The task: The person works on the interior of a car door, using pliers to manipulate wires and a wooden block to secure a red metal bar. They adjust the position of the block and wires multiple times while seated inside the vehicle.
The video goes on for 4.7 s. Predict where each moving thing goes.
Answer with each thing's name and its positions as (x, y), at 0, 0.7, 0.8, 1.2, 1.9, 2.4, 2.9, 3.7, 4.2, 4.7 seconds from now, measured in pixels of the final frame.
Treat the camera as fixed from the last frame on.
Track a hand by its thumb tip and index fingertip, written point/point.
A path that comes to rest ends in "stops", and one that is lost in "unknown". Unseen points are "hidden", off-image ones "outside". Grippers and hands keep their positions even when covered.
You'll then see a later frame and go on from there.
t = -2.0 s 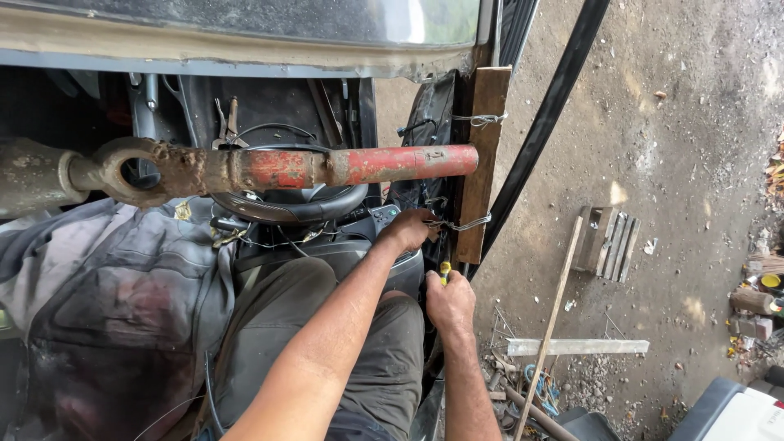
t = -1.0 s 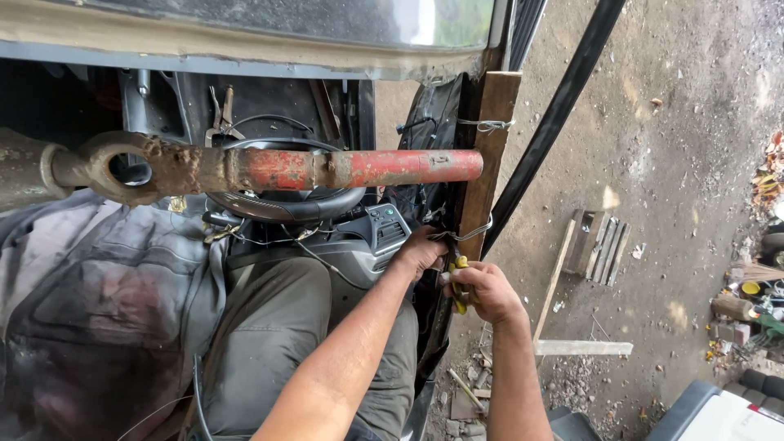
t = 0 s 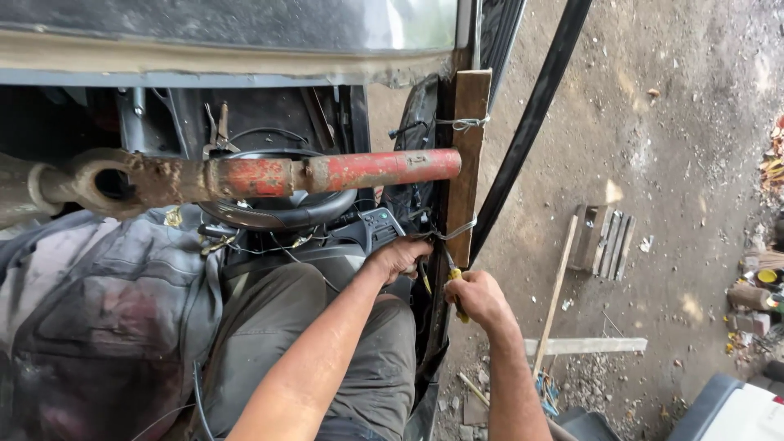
yellow-handled pliers: (456, 279) (445, 273) (443, 273) (449, 274) (448, 303) (452, 274) (452, 270) (451, 271) (457, 276) (463, 275)
black cable with yellow tip: (418, 262) (417, 263) (418, 263) (423, 262) (424, 259) (419, 268) (419, 269) (428, 264) (434, 261) (437, 262)
left hand: (431, 249)/(434, 252) (431, 241)/(434, 242) (431, 241)/(432, 245) (435, 241)/(435, 249) (424, 258)/(433, 250) (426, 256)/(431, 256) (433, 247)/(430, 254) (435, 251)/(436, 250) (443, 238)/(439, 244) (439, 229)/(444, 231)
right hand: (451, 286)/(452, 297) (440, 279)/(444, 286) (439, 278)/(443, 285) (438, 272)/(439, 289) (439, 322)/(441, 320) (446, 286)/(446, 290) (451, 263)/(445, 271) (453, 278)/(439, 275) (456, 286)/(450, 282) (464, 285)/(468, 279)

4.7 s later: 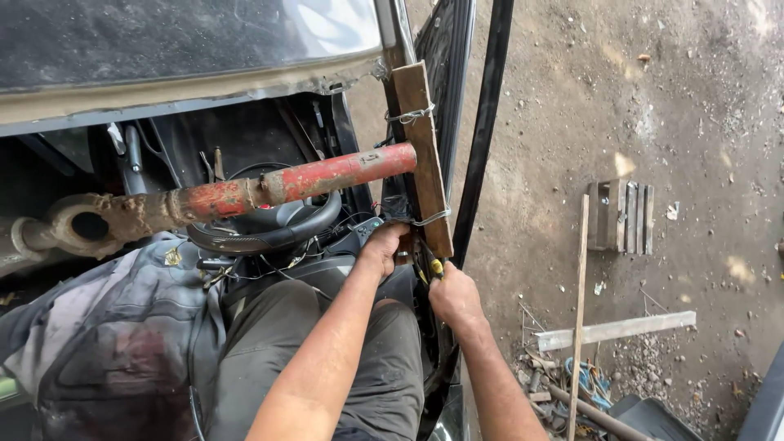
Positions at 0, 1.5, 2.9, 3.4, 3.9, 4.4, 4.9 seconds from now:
yellow-handled pliers: (436, 267) (428, 277) (427, 273) (433, 260) (431, 263) (427, 265) (429, 237)
right hand: (437, 277)/(443, 271) (429, 277)/(424, 273) (422, 290)/(419, 286) (436, 279)/(438, 267) (436, 281)/(440, 267) (425, 277)/(419, 274) (423, 244)/(438, 253)

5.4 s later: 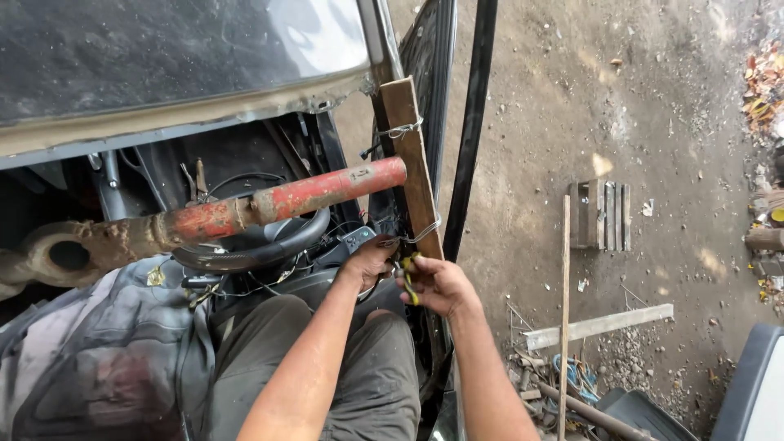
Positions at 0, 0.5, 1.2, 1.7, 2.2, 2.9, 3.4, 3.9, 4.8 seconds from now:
yellow-handled pliers: (408, 269) (407, 264) (415, 284) (384, 327) (473, 339) (430, 365) (433, 385) (394, 345) (387, 269)
black cable with yellow tip: hidden hidden hidden hidden (418, 329) (387, 315) (322, 299) (323, 275) (361, 241)
left hand: (400, 240)/(403, 244) (399, 252)/(404, 253) (400, 250)/(402, 247) (364, 316)/(365, 314) (389, 346)/(391, 339) (343, 304)/(347, 301) (257, 293)/(252, 286) (259, 279)/(243, 275) (355, 223)/(338, 227)
right hand: (419, 259)/(409, 267) (408, 280)/(416, 273) (404, 295)/(411, 288) (381, 330)/(389, 320) (462, 337)/(460, 340) (439, 365)/(428, 361) (423, 394)/(434, 391) (390, 351)/(402, 352) (407, 237)/(392, 237)

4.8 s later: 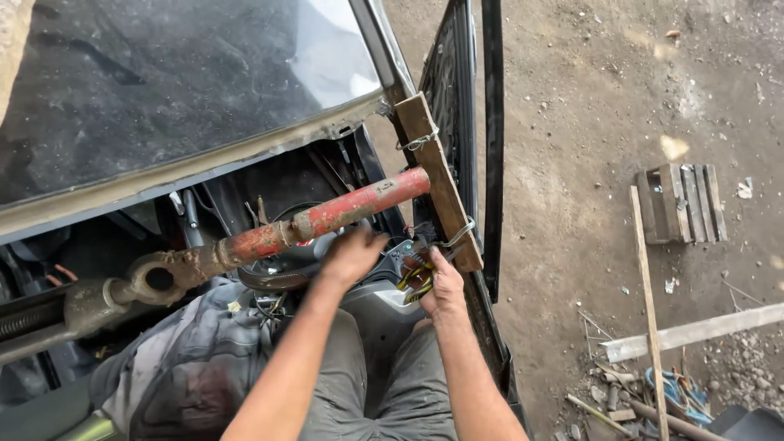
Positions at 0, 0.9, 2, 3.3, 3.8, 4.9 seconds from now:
yellow-handled pliers: (419, 281) (455, 309) (445, 299) (448, 295) (455, 317) (436, 323)
thin wooden slat: hidden hidden hidden (417, 257) (421, 230) (417, 224)
black cable with yellow tip: (390, 255) (406, 281) stops
silver tie wire loop: (458, 235) (470, 249) (469, 247) (464, 240) (470, 243) (475, 243)
left hand: (382, 238)/(369, 244) (419, 250)/(416, 255) (149, 73)/(130, 77) (420, 260)/(426, 260) (425, 235)/(424, 220) (420, 228)/(416, 207)
right hand: (435, 247)/(422, 248) (453, 272)/(447, 278) (451, 266)/(444, 275) (446, 263)/(441, 272) (438, 260)/(440, 278) (429, 280)/(443, 279)

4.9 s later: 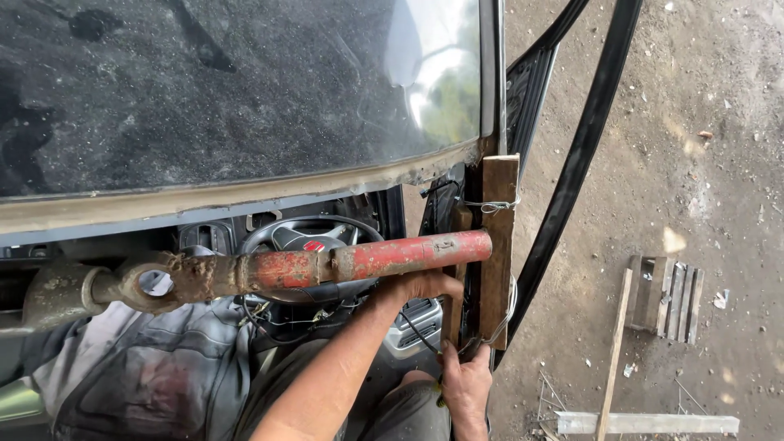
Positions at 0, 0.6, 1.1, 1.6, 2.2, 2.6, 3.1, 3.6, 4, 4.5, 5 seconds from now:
yellow-handled pliers: (442, 392) (444, 384) (445, 386) (448, 381) (458, 383) (469, 388) (462, 383) (458, 375) (456, 370) (447, 362) (456, 394)
thin wooden slat: (454, 279) (463, 279) (462, 283) (464, 281) (462, 290) (470, 293) (462, 286) (457, 274) (456, 272) (456, 268) (455, 285)
left hand: (463, 292)/(462, 264) (455, 193)/(461, 214) (472, 200)/(477, 209) (460, 190)/(459, 194) (469, 190)/(469, 194) (489, 171)/(488, 174) (469, 220)/(462, 216) (447, 283)/(451, 272) (454, 299)/(447, 301) (468, 303)/(465, 282) (475, 309)/(461, 300)
right hand: (448, 343)/(461, 343) (459, 344)/(468, 344) (458, 347)/(465, 343) (462, 344)/(470, 337) (466, 350)/(477, 333) (475, 357)/(483, 343) (470, 351)/(473, 343) (468, 336)/(469, 335) (470, 335)/(472, 328) (462, 333)/(466, 327) (468, 351)/(462, 347)

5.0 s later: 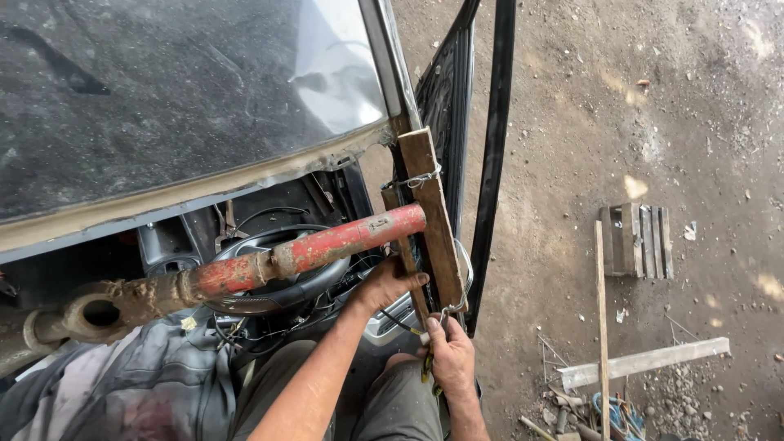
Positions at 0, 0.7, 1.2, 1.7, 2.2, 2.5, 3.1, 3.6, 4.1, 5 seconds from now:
yellow-handled pliers: (429, 365) (383, 335) (380, 322) (381, 330) hidden hidden hidden (454, 367) (476, 436) outside
thin wooden slat: (408, 261) (411, 254) (412, 252) (412, 252) (411, 250) (411, 251) (410, 248) (406, 256) (407, 278) outside
silver tie wire loop: (466, 282) (474, 275) (470, 271) (478, 275) (487, 293) stops
left hand: (428, 278)/(419, 275) (429, 262)/(418, 255) (434, 295)/(421, 257) (435, 293)/(426, 261) (434, 293)/(425, 260) (437, 292)/(431, 264) (425, 256)/(419, 250) (411, 253)/(408, 243) (412, 271)/(413, 279) (450, 291)/(442, 299)
right hand: (432, 321)/(428, 319) (399, 296)/(393, 297) (391, 287)/(386, 288) (390, 287)/(384, 295) (438, 318)/(459, 310) (438, 312)/(450, 310) (434, 308)/(448, 307) (436, 312)/(445, 304) (440, 331)/(453, 324) outside

